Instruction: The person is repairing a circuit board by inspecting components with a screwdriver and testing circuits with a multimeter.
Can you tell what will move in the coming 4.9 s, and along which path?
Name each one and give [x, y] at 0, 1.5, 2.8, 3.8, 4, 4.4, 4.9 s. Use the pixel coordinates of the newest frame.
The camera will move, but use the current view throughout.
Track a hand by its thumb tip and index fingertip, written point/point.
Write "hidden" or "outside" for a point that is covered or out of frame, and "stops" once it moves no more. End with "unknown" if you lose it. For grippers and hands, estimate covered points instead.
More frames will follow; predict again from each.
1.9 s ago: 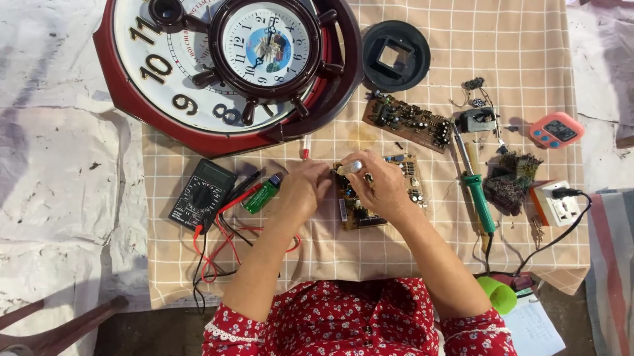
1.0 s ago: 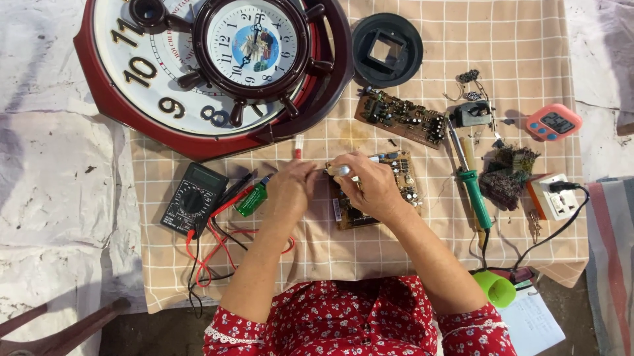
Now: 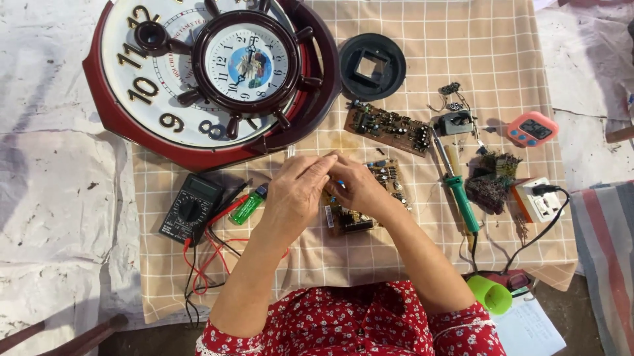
clear-handled yellow tester screwdriver: hidden [321, 174] [309, 171] [327, 178] [329, 176] stops
square brown circuit board with blue capacitors and transformer: [367, 198] [367, 198] [367, 198] [371, 193] [374, 196] [379, 190] [386, 188]
left hand: [327, 175]/[336, 158] [327, 173]/[326, 161] [321, 171]/[318, 157] [339, 180]/[340, 174] [331, 175]/[335, 157] [310, 170]/[313, 161] [317, 168]/[319, 156]
right hand: [322, 181]/[322, 176] [316, 179]/[320, 177] [394, 150]/[382, 137] [401, 207]/[402, 191] [406, 207]/[407, 196] [404, 211]/[412, 191] [411, 211]/[419, 190]

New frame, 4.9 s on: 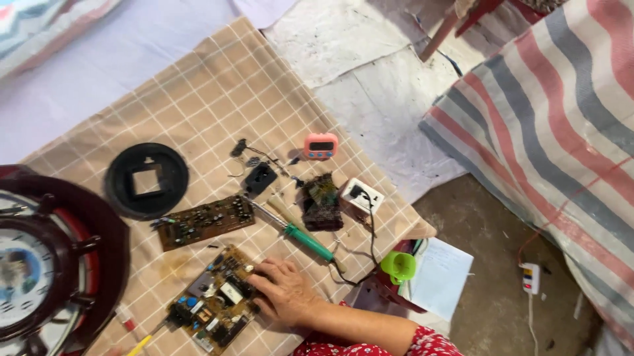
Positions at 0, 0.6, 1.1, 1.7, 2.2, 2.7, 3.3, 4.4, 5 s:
clear-handled yellow tester screwdriver: [142, 344] [128, 352] outside outside hidden hidden [142, 342] hidden hidden
left hand: outside/[117, 338] [132, 355]/[133, 337] outside/[127, 346] outside/[141, 351] outside [123, 348]/[152, 355] outside [154, 342]/[164, 344] outside
right hand: [256, 299]/[249, 278] [251, 302]/[242, 283] [253, 301]/[243, 282] [251, 302]/[241, 286] [252, 301]/[240, 284] [254, 299]/[243, 282] [255, 297]/[247, 280] [256, 298]/[243, 282] [299, 337]/[279, 331]

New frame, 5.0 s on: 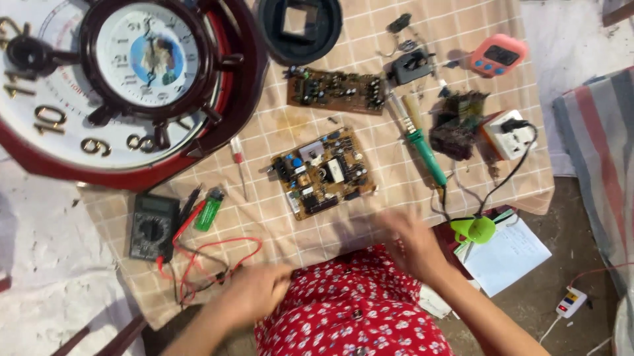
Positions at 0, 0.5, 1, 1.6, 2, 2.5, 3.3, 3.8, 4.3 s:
clear-handled yellow tester screwdriver: hidden hidden hidden hidden [435, 189] [400, 171] [376, 176] [366, 183] [335, 176]
right hand: [387, 234]/[377, 220] [411, 272]/[410, 273] [401, 266]/[400, 260] [341, 257]/[341, 247] [435, 189]/[449, 182] [401, 169]/[415, 158] [375, 176]/[378, 171] [362, 182]/[369, 178] [333, 179]/[340, 173]

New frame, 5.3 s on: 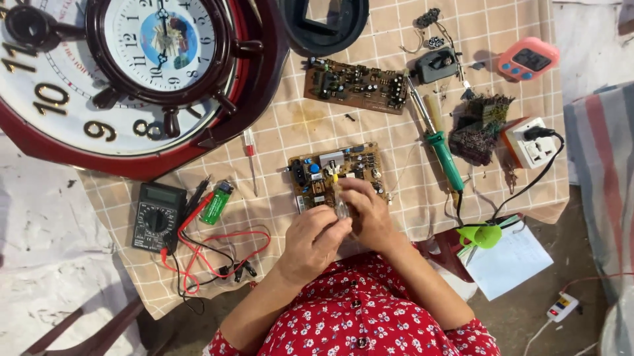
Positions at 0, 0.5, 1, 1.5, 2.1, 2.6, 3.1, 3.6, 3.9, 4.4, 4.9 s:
clear-handled yellow tester screwdriver: [339, 196] [337, 178] [326, 181] [336, 184] [338, 177] [343, 176] [341, 174] [336, 176] [335, 177] [341, 177] [343, 180]
left hand: [349, 229]/[354, 221] [347, 221]/[350, 216] [338, 195]/[333, 189] [345, 191]/[338, 185] [339, 191]/[335, 178] [346, 186]/[342, 178] [346, 188]/[343, 175] [344, 187]/[342, 169] [349, 189]/[331, 182] [352, 186]/[338, 179] [353, 188]/[340, 178]
right hand: [336, 215]/[340, 198] [333, 215]/[331, 200] [389, 180]/[381, 178] [393, 185]/[386, 186] stops

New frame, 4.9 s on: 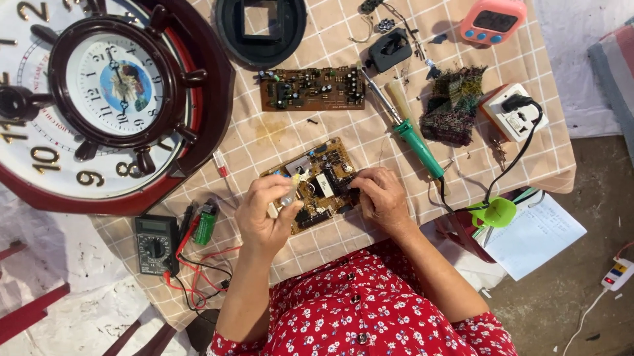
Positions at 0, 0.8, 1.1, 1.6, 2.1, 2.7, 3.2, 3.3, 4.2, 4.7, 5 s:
clear-handled yellow tester screwdriver: [289, 193] [281, 188] [278, 194] [280, 191] [283, 193] [280, 190] [280, 188] [280, 191] [334, 181] [339, 183] [350, 187]
left hand: [299, 200]/[288, 191] [297, 187]/[274, 185] [293, 195]/[286, 188] [296, 191]/[277, 189] [299, 194]/[281, 191] [294, 192]/[277, 189] [285, 190]/[278, 183] [289, 190]/[275, 188] [349, 182]/[336, 176] [356, 182]/[346, 170] [357, 185]/[362, 176]

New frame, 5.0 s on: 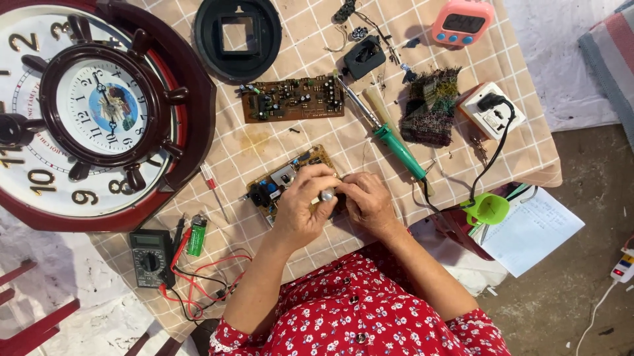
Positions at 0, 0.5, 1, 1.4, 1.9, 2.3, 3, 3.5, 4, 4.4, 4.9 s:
clear-handled yellow tester screwdriver: [327, 194] [320, 196] [319, 198] [318, 200] [318, 200] [317, 200] [321, 195] [313, 182] [307, 186] [324, 190] [319, 191]
left hand: [333, 192]/[338, 182] [343, 190]/[322, 190] [341, 199]/[342, 189] [341, 195]/[337, 185] [338, 197]/[329, 195] [337, 201]/[330, 193] [336, 196]/[329, 188] [334, 185]/[316, 181] [319, 178]/[324, 183] [345, 184]/[335, 180] [329, 190]/[331, 180]
right hand: [347, 187]/[338, 190] [352, 192]/[347, 186] [327, 206]/[321, 200] [328, 205]/[316, 195] [321, 200]/[314, 200] [317, 205]/[311, 202] [313, 202]/[312, 195] [371, 171]/[358, 159] [352, 210]/[344, 210] [375, 210]/[362, 207] [413, 211]/[408, 207]

